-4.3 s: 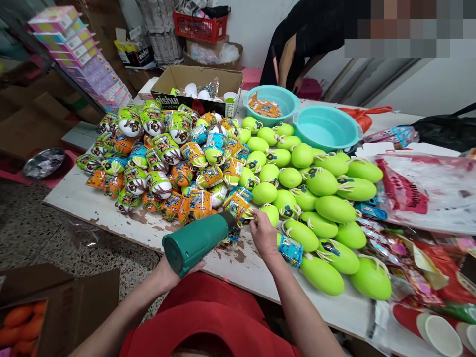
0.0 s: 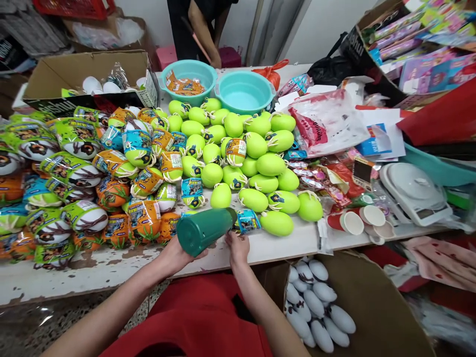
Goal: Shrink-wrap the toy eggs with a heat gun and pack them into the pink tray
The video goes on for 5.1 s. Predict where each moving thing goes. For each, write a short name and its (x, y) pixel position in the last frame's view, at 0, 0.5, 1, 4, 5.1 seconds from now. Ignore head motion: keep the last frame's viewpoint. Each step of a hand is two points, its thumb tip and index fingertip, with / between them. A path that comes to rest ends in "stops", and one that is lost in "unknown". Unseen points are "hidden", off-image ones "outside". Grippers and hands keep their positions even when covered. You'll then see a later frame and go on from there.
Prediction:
green heat gun: hidden (172, 250) (110, 266) hidden (143, 267)
green egg with blue wrapper: (247, 220) (243, 211) (198, 207) (205, 182) (216, 153)
right hand: (231, 229)/(236, 232) (258, 225)/(258, 217) (219, 198)/(210, 191) (208, 192)/(212, 189) (220, 202)/(227, 194)

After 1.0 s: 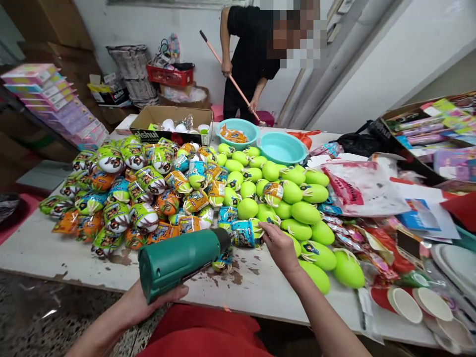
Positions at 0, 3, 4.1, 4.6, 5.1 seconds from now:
green heat gun: (182, 260) hidden (190, 274) (200, 275) (196, 253)
green egg with blue wrapper: (245, 233) (247, 213) (256, 190) stops
green egg with blue wrapper: (222, 260) (222, 260) (222, 260) (233, 252) (240, 256)
right hand: (264, 230)/(256, 222) (251, 222)/(252, 220) (257, 235)/(263, 229) (241, 265)/(240, 258) (253, 256)/(250, 248)

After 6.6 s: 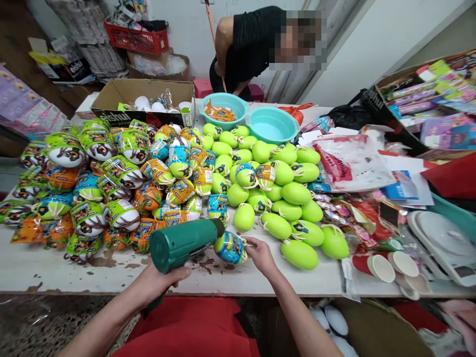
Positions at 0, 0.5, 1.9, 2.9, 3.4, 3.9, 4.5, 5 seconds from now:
green heat gun: (184, 244) (193, 250) (194, 216) (171, 231) (169, 239) (175, 238) (167, 267) (92, 284)
green egg with blue wrapper: (231, 248) (245, 227) (281, 202) stops
green egg with blue wrapper: (217, 206) (217, 206) (217, 206) (222, 216) (227, 214) (225, 228) (222, 218) (209, 208)
left hand: (188, 274)/(179, 280) (198, 273)/(187, 279) (202, 236)/(197, 236) (183, 250)/(176, 257) (177, 262)/(173, 267) (180, 265)/(175, 266) (171, 295)/(165, 299) (109, 304)/(107, 306)
right hand: (243, 245)/(241, 238) (251, 237)/(250, 230) (290, 215)/(297, 211) (226, 227)/(227, 222) (227, 229)/(228, 223) (241, 227)/(234, 221) (224, 232)/(232, 229) (201, 244)/(211, 229)

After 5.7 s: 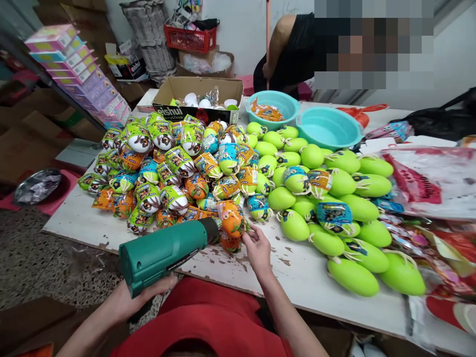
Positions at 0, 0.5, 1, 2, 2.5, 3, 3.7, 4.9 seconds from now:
green heat gun: (166, 254) (185, 258) (184, 258) (209, 239) (199, 239) (191, 239) (201, 235) (222, 252)
orange egg with orange wrapper: (231, 218) (249, 223) (258, 228) (264, 244) (274, 232) stops
orange egg with orange wrapper: (231, 241) (231, 241) (231, 241) (231, 241) (231, 241) (234, 237) (243, 262) (295, 283)
left hand: (172, 276)/(171, 273) (193, 285)/(191, 281) (185, 289)/(185, 282) (206, 263)/(198, 265) (200, 263)/(193, 257) (192, 259)/(191, 254) (192, 259)/(185, 257) (220, 276)/(212, 272)
right hand: (243, 231)/(246, 225) (257, 238)/(257, 235) (264, 240)/(265, 233) (270, 259)/(274, 257) (274, 257)/(287, 253) (239, 251)/(241, 248) (262, 264)/(259, 254) (283, 289)/(283, 285)

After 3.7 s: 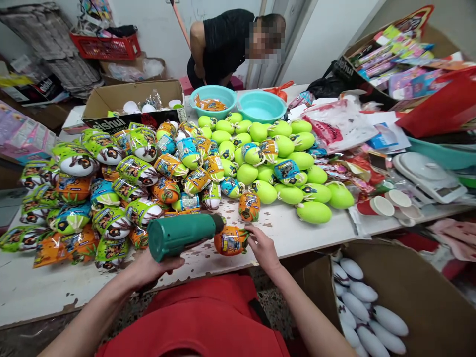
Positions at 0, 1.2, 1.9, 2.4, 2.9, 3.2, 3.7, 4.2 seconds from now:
green heat gun: (183, 234) (209, 239) (227, 224) (155, 217) (172, 208) (178, 195) (184, 187) (178, 212)
orange egg with orange wrapper: (231, 240) (275, 236) (296, 218) (288, 214) (291, 210) stops
green egg with orange wrapper: (214, 168) (214, 168) (214, 168) (214, 168) (214, 168) (215, 167) (228, 166) (237, 180)
left hand: (181, 261)/(174, 264) (214, 262)/(205, 263) (226, 246)/(221, 247) (172, 233)/(168, 246) (185, 223)/(181, 231) (191, 210)/(185, 220) (195, 202)/(190, 209) (186, 229)/(183, 233)
right hand: (250, 236)/(245, 229) (272, 248)/(272, 246) (299, 231)/(304, 233) (280, 217)/(299, 210) (223, 179)/(218, 170) (226, 174)/(223, 166) (243, 168)/(241, 164) (256, 174)/(248, 171)

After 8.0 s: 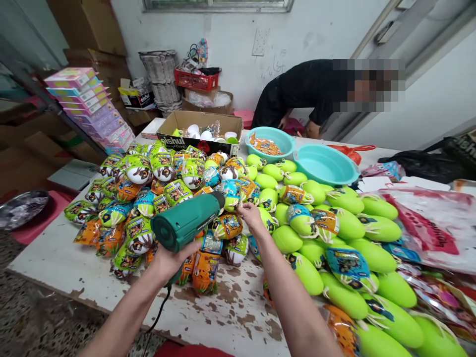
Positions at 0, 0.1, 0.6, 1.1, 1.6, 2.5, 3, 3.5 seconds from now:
green heat gun: (187, 220) (185, 225) (182, 255) (163, 284) (187, 296) (224, 284) (199, 258) (180, 238)
green egg with blue wrapper: (231, 194) (235, 199) (257, 251) (261, 264) (254, 300) (331, 248) (336, 201) (336, 201)
left hand: (200, 242)/(196, 242) (198, 247)/(194, 243) (186, 289)/(181, 289) (171, 326)/(170, 322) (184, 336)/(178, 330) (253, 329)/(243, 324) unknown
right hand: (238, 208)/(240, 209) (245, 209)/(246, 206) (275, 237)/(270, 234) (267, 273)/(269, 267) (270, 301)/(272, 296) (352, 263)/(350, 259) (345, 212)/(348, 208) (222, 249)/(225, 240)

